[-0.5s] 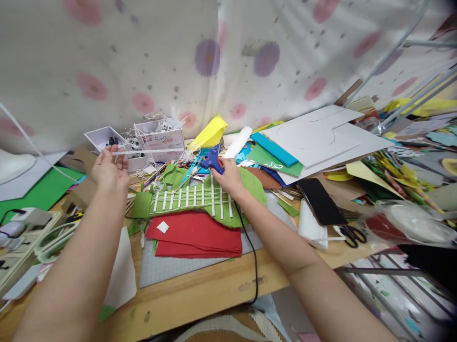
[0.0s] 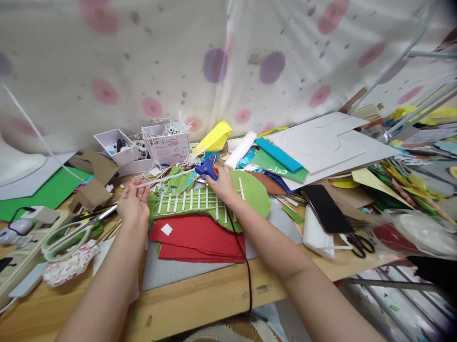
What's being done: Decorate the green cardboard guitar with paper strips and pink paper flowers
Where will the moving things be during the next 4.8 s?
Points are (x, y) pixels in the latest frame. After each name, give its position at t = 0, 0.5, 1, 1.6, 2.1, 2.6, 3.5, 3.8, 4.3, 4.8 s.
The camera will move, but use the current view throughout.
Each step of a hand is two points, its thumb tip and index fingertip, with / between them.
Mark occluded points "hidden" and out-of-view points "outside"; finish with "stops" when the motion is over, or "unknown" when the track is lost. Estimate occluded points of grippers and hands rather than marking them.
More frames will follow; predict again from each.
blue hot glue gun: (207, 168) (209, 168) (211, 168) (212, 166) (219, 157) (221, 155) (222, 155) (211, 164) (211, 167) (211, 168)
long translucent glue stick: (165, 179) (165, 182) (169, 180) (173, 182) (190, 184) (191, 184) (193, 183) (190, 184) (187, 203) (183, 215)
left hand: (133, 186)/(135, 183) (131, 189)/(133, 187) (136, 188)/(138, 186) (141, 191)/(144, 189) (179, 199)/(177, 198) unknown
right hand: (207, 177)/(211, 167) (209, 176)/(212, 168) (211, 176)/(215, 168) (211, 174)/(215, 167) (218, 165)/(223, 156) (219, 164)/(225, 155) (222, 165)/(227, 154) (215, 174)/(217, 161) (213, 177)/(214, 163) (213, 180)/(215, 166)

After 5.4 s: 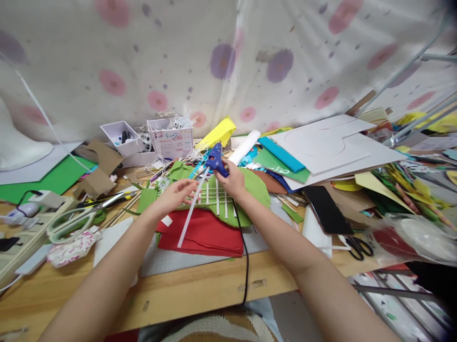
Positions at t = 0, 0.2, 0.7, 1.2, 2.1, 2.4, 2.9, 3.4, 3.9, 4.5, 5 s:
blue hot glue gun: (216, 160) (225, 154) (187, 161) (186, 172) (232, 155) (245, 151) (206, 167) (211, 169) (260, 168) (244, 162) (282, 169)
long translucent glue stick: (192, 208) (242, 196) (223, 164) (227, 180) (213, 182) (192, 162) (177, 180) stops
green cardboard guitar: (214, 196) (214, 196) (214, 196) (214, 196) (214, 196) (214, 196) (214, 196) (214, 196) (208, 197) (209, 198) (205, 209)
left hand: (199, 183)/(196, 185) (166, 164)/(166, 169) (150, 197)/(133, 180) (157, 198)/(140, 183) (206, 178)/(207, 178) (195, 164)/(193, 164) (155, 187)/(141, 175) (154, 199)/(149, 183) (155, 201)/(147, 178) (152, 199)/(145, 180) (149, 196)/(149, 175)
right hand: (215, 170)/(218, 161) (220, 163)/(221, 160) (184, 167)/(186, 170) (183, 181)/(184, 182) (226, 157)/(229, 162) (238, 153)/(238, 159) (200, 172)/(203, 177) (206, 177)/(211, 179) (252, 176)/(255, 170) (237, 169)/(238, 168) (274, 180)/(272, 173)

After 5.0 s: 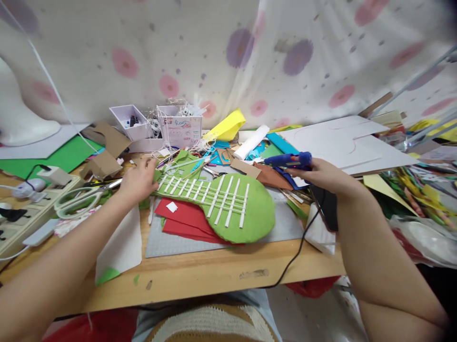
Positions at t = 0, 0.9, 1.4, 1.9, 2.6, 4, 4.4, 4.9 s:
blue hot glue gun: (293, 161) (242, 164) stops
green cardboard guitar: (210, 198) (220, 199) stops
thin wooden stick: hidden hidden hidden (204, 156) (192, 146) (195, 154) (199, 150) (194, 154)
left hand: (155, 181)/(156, 160) (164, 169)/(164, 147) (163, 173)/(159, 160) (169, 177)/(165, 166) (169, 179)/(166, 171) (168, 180)/(165, 165) (168, 180)/(161, 164) (167, 178)/(162, 161)
right hand: (284, 172)/(281, 166) (240, 172)/(244, 160) (203, 168)/(203, 167) (201, 160)/(202, 163) (178, 151)/(182, 158) (181, 162)/(182, 167) (184, 157)/(185, 162) (182, 162)/(182, 167)

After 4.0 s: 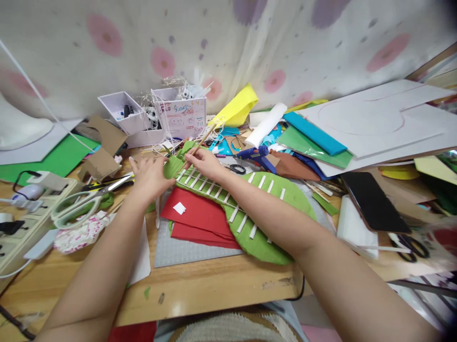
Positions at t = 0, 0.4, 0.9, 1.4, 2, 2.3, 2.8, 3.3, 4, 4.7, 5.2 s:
thin wooden stick: (200, 145) (204, 139) (199, 145) (200, 145) (220, 127) (219, 131) (211, 143) (210, 145) (186, 163) (194, 152) (194, 149)
left hand: (171, 177)/(166, 160) (172, 177)/(162, 159) (170, 175)/(162, 156) (170, 176)/(163, 157) (173, 180)/(173, 182) (170, 174)/(170, 176) (160, 164)/(159, 154) (157, 179)/(164, 162) (169, 175)/(168, 166) (176, 173)/(166, 162) (177, 172)/(166, 160)
right hand: (184, 156)/(186, 161) (187, 150)/(188, 156) (184, 155)/(185, 161) (186, 153)/(187, 158) (205, 133)/(206, 137) (205, 134)/(207, 140) (188, 151)/(189, 155) (187, 148)/(186, 152) (186, 169)/(181, 162) (186, 155)/(186, 152) (189, 150)/(192, 148)

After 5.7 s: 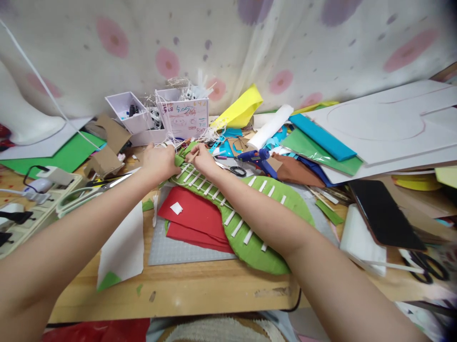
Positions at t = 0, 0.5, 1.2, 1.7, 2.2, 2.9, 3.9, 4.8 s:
thin wooden stick: (195, 152) (189, 162) (185, 162) (183, 162) (184, 163) (184, 168) (236, 130) (209, 150)
left hand: (178, 169)/(171, 157) (176, 171)/(170, 157) (147, 173)/(146, 168) (163, 187)/(168, 176) (161, 188)/(171, 180) (167, 192)/(175, 176) (175, 177)/(173, 141) (176, 175)/(172, 137)
right hand: (187, 157)/(190, 152) (180, 171)/(188, 159) (181, 179)/(179, 166) (178, 178)/(178, 166) (178, 178)/(179, 166) (180, 180)/(180, 170) (208, 119)/(207, 135) (191, 155)/(194, 167)

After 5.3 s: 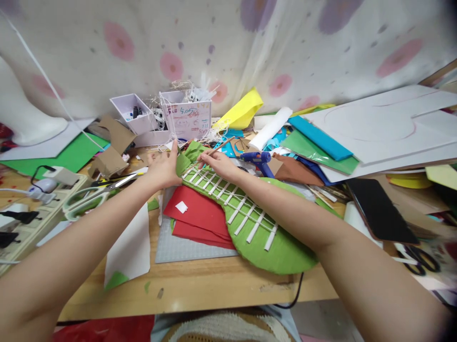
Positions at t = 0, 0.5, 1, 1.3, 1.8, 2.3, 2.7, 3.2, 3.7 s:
thin wooden stick: (214, 152) (214, 152) (218, 153) (217, 154) (216, 155) (215, 158) (214, 156) (211, 155) (200, 137)
left hand: (181, 179)/(174, 140) (178, 176)/(176, 143) (179, 173)/(172, 144) (179, 173)/(175, 142) (180, 174)/(173, 145) (181, 173)/(171, 144) (177, 167)/(172, 146) (173, 162)/(172, 147) (173, 162)/(175, 146)
right hand: (198, 155)/(199, 167) (199, 156)/(199, 166) (199, 157)/(197, 165) (199, 159)/(196, 168) (199, 159)/(197, 171) (199, 161)/(195, 169) (198, 161)/(197, 173) (193, 159)/(191, 167) (187, 141)/(187, 148)

